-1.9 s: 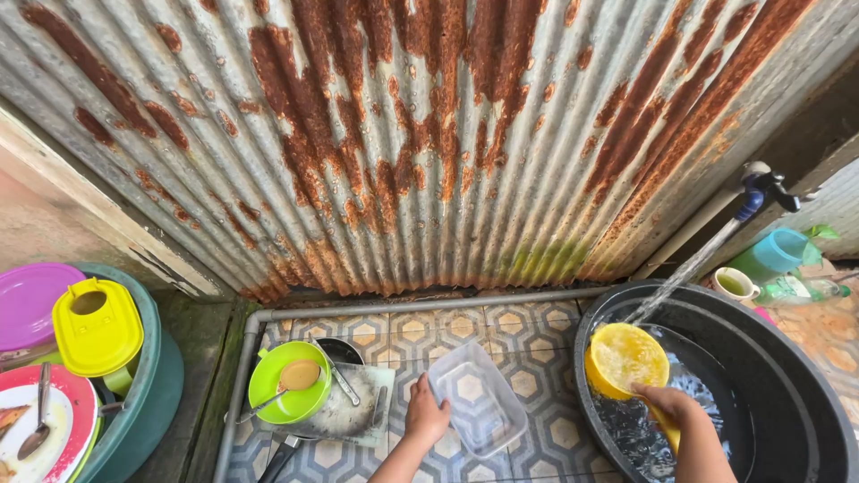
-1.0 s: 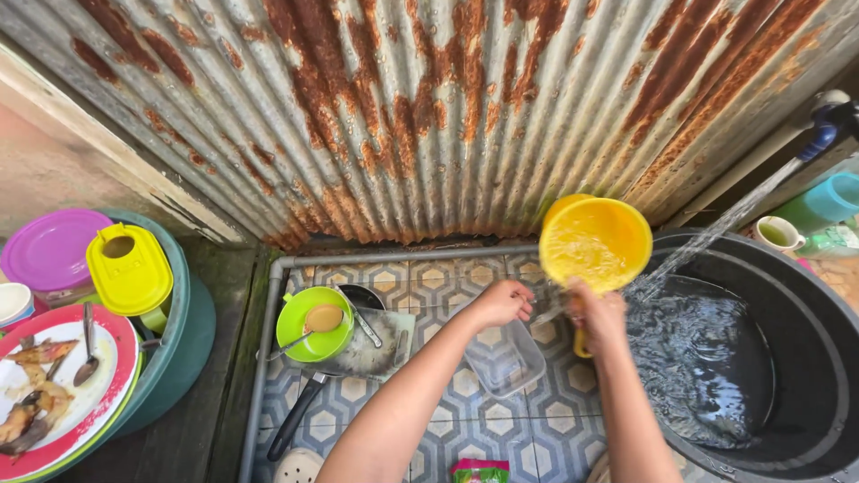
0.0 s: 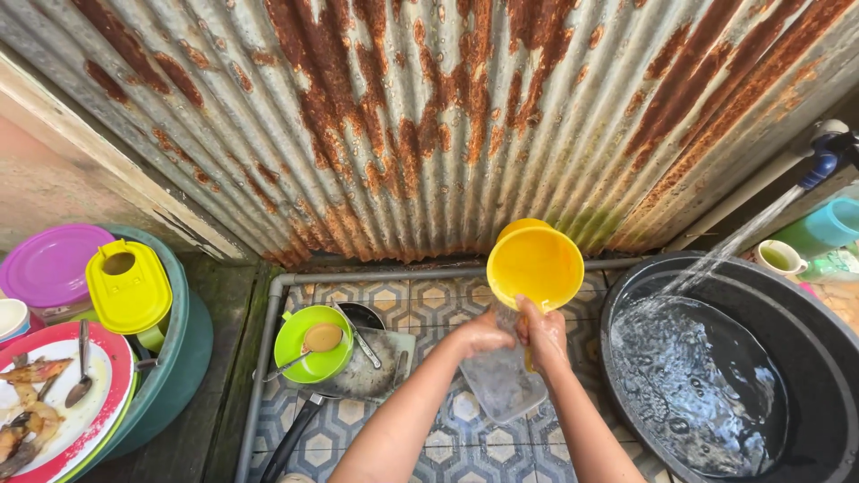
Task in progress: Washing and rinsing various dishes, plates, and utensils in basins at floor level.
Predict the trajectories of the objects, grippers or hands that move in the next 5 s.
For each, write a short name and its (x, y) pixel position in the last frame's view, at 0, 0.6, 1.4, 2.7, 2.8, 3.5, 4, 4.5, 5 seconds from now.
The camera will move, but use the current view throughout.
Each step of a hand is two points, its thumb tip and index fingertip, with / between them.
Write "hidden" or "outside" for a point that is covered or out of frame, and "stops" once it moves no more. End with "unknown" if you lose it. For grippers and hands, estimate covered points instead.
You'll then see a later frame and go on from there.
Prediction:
yellow plastic water dipper: (534, 267) (499, 273) (488, 278) (706, 386) stops
clear rectangular plastic container: (505, 377) (505, 377) (505, 377) (493, 368) (493, 376) (486, 345) (472, 380) (477, 454) (477, 454)
large black plastic basin: (733, 373) (733, 373) (733, 373) (728, 387) (722, 393) (729, 389) stops
pink and green sponge packet: outside outside outside outside outside outside (489, 430) (499, 359) (480, 378)
left hand: (508, 345)/(496, 305) (470, 295)/(461, 247) (494, 332)/(492, 306) (501, 425)/(509, 419) (503, 416)/(510, 410) (459, 314)/(463, 322) (486, 429)/(485, 421) (480, 367)/(474, 355) (470, 349)/(469, 334)
right hand: (520, 299)/(522, 318) (506, 330)/(502, 332) (510, 319)/(520, 292) (574, 321)/(588, 325) (567, 316)/(580, 320) (505, 402)/(515, 396) (500, 482)/(494, 460) (519, 336)/(519, 323) (475, 350)/(491, 344)

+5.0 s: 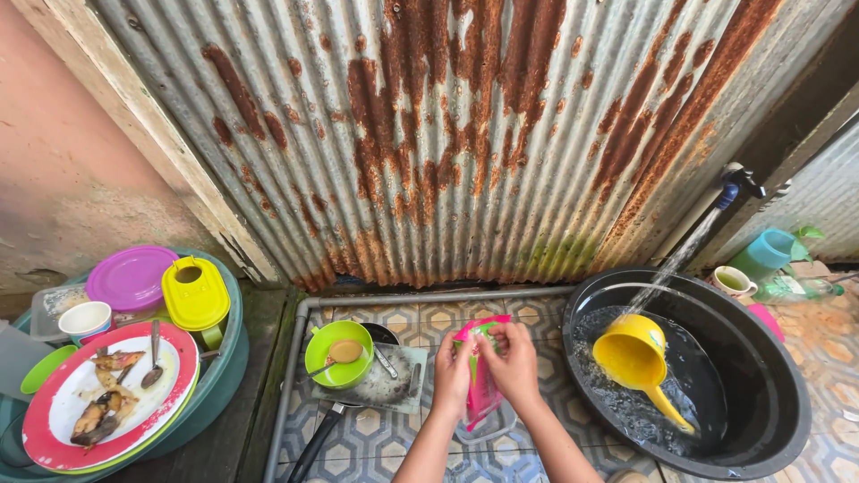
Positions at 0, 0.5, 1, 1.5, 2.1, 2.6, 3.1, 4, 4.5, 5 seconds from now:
pink and green sponge packet: (482, 369) (484, 366) (492, 370) (489, 366) (494, 365) (500, 351) (498, 346) (497, 367) (457, 359) (489, 353)
left hand: (474, 341)/(472, 330) (468, 337)/(483, 337) (483, 351)/(489, 344) (478, 333)/(478, 340) (478, 333)/(483, 346) (476, 331)/(480, 322) (495, 340)/(481, 340) (476, 340)/(484, 350) (430, 355)/(414, 347) (454, 351)/(448, 326)
right hand: (479, 338)/(491, 334) (496, 330)/(493, 332) (498, 337)/(498, 335) (495, 327)/(492, 332) (519, 321)/(507, 333) (510, 312)/(506, 326) (506, 320)/(509, 330) (516, 319)/(504, 326) (478, 354)/(464, 333) (501, 352)/(488, 339)

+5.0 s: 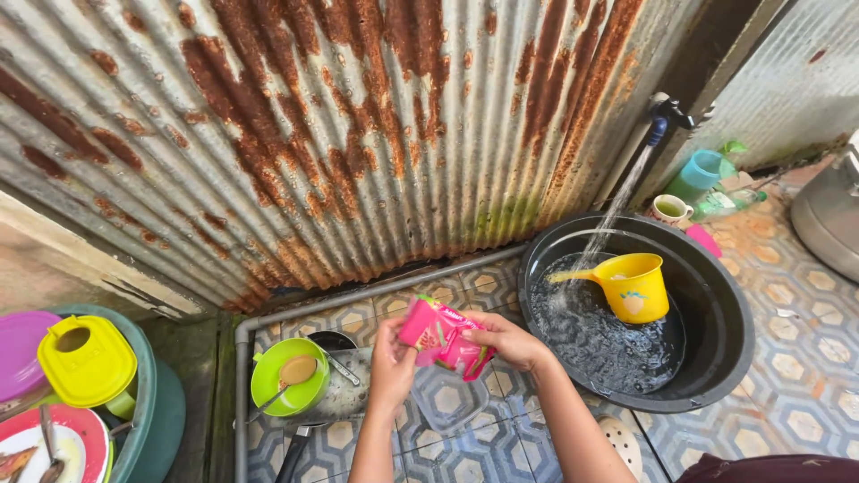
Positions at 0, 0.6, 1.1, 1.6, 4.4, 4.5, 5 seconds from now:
pink and green sponge packet: (450, 339) (460, 295) (346, 300) outside hidden hidden hidden
pink sponge: (424, 326) (401, 311) (430, 315) (416, 314) (462, 379) (462, 384) (455, 381)
green dish soap bottle: hidden hidden hidden hidden (797, 328) (736, 295) (462, 309)
left hand: (414, 344)/(403, 319) (353, 328)/(373, 306) (390, 304)/(391, 301) outside/(243, 468) (448, 375)/(435, 367) (448, 384)/(430, 368) (496, 342)/(434, 278)
right hand: (462, 335)/(447, 323) (492, 292)/(479, 291) (446, 315)/(443, 300) (432, 315)/(432, 303) (764, 319)/(766, 266) (701, 309)/(703, 255) (457, 324)/(448, 270)

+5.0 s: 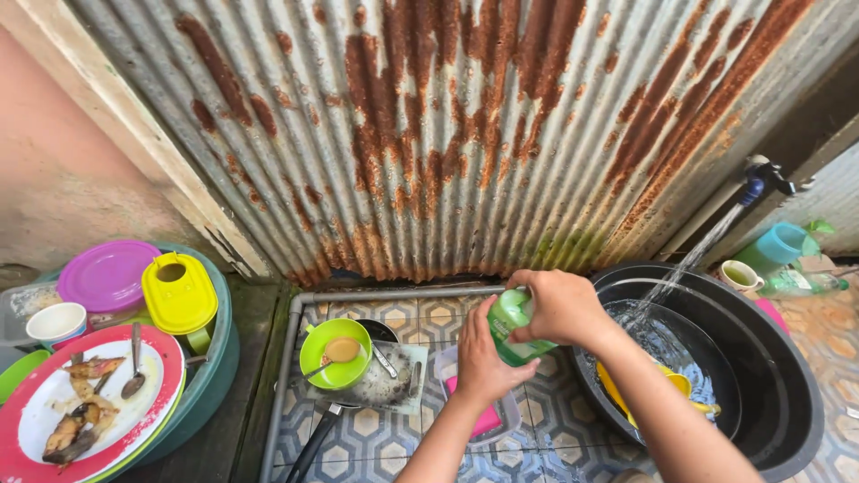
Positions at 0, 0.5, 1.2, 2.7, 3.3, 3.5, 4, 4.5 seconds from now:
green dish soap bottle: (518, 329) (484, 324) (488, 327) (554, 366) stops
left hand: (544, 368)/(494, 294) (511, 347)/(462, 303) (521, 342)/(458, 309) (541, 363)/(554, 360) stops
right hand: (513, 342)/(511, 289) (501, 292)/(509, 288) (504, 313)/(497, 308) (525, 360)/(552, 340) stops

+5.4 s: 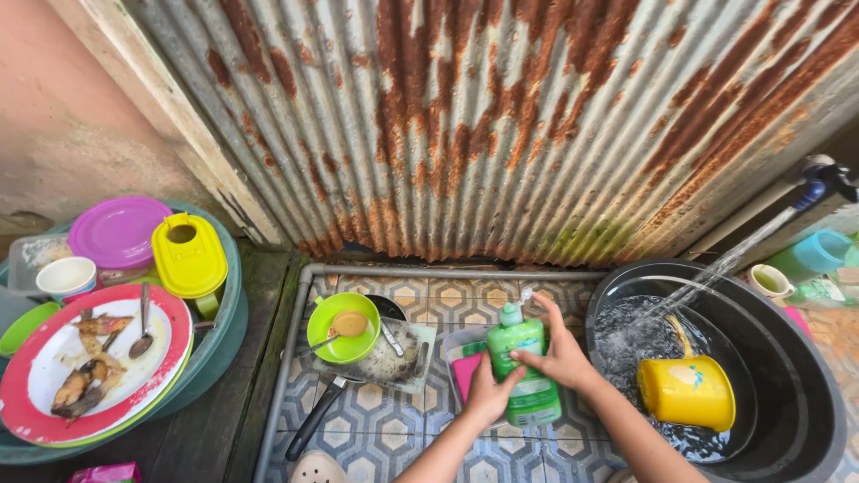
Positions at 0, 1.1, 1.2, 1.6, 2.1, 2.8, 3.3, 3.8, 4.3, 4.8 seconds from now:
yellow plastic water dipper: (686, 390) (686, 390) (686, 390) (686, 390) (686, 390) (652, 382) (655, 326) (649, 325) (628, 296) (616, 272)
clear rectangular plastic container: (466, 362) (466, 362) (466, 362) (466, 362) (475, 375) (474, 370) (503, 369) (523, 370) stops
green dish soap bottle: (521, 366) outside outside outside outside stops
left hand: (525, 368)/(506, 343) (620, 318)/(616, 285) (576, 320)/(573, 301) (495, 335)/(492, 324) (445, 355)/(438, 343) (446, 389)/(433, 360) (477, 389)/(462, 359) (498, 341)/(493, 329) (546, 340)/(545, 344) (530, 333)/(536, 327)
right hand: (513, 358)/(527, 301) outside outside outside (847, 387)/(852, 359) (649, 355)/(657, 346) (656, 357)/(668, 362) (648, 368)/(645, 373) (625, 344)/(637, 354) (612, 324)/(632, 336)

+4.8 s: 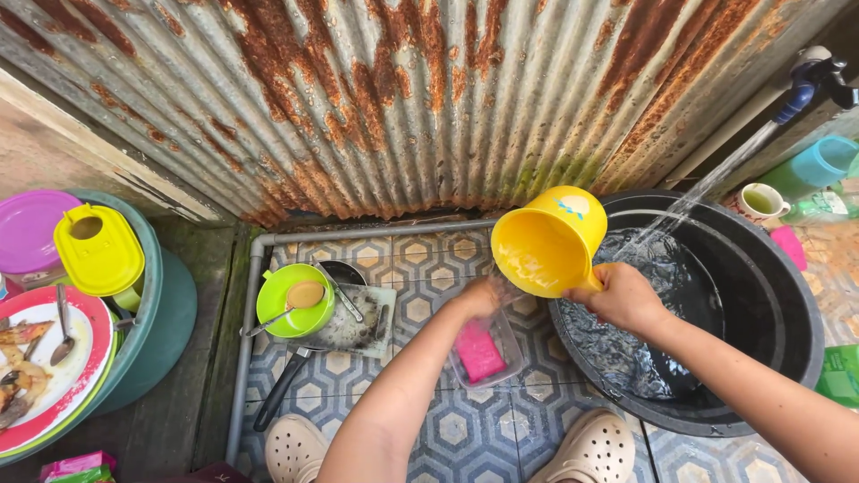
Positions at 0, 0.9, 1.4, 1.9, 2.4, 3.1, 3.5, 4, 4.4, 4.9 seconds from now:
yellow plastic water dipper: (549, 243) (532, 242) (615, 247) (647, 305) stops
clear rectangular plastic container: (483, 346) (483, 346) (483, 346) (483, 346) (494, 351) (510, 372) stops
stack of frying pan, cutting board and green bowl with utensils: (323, 311) (323, 311) (323, 311) (323, 311) (321, 312) (347, 309) (407, 294) (443, 282) (453, 273) (454, 279)
left hand: (500, 298)/(507, 291) (504, 307)/(502, 303) (427, 271)/(421, 304) (281, 327)/(269, 355) (296, 315)/(287, 319) (322, 312)/(317, 313) (377, 302)/(365, 297) (412, 285)/(399, 281) (422, 279)/(407, 281) (342, 285)/(325, 264)
right hand: (564, 293)/(586, 305) (556, 297)/(572, 296) (606, 288)/(625, 300) (500, 285)/(511, 268) (449, 325)/(464, 296) (415, 316)/(413, 287) (476, 287)/(477, 277) (506, 282)/(505, 279) (512, 261)/(512, 249) (405, 250)/(404, 236)

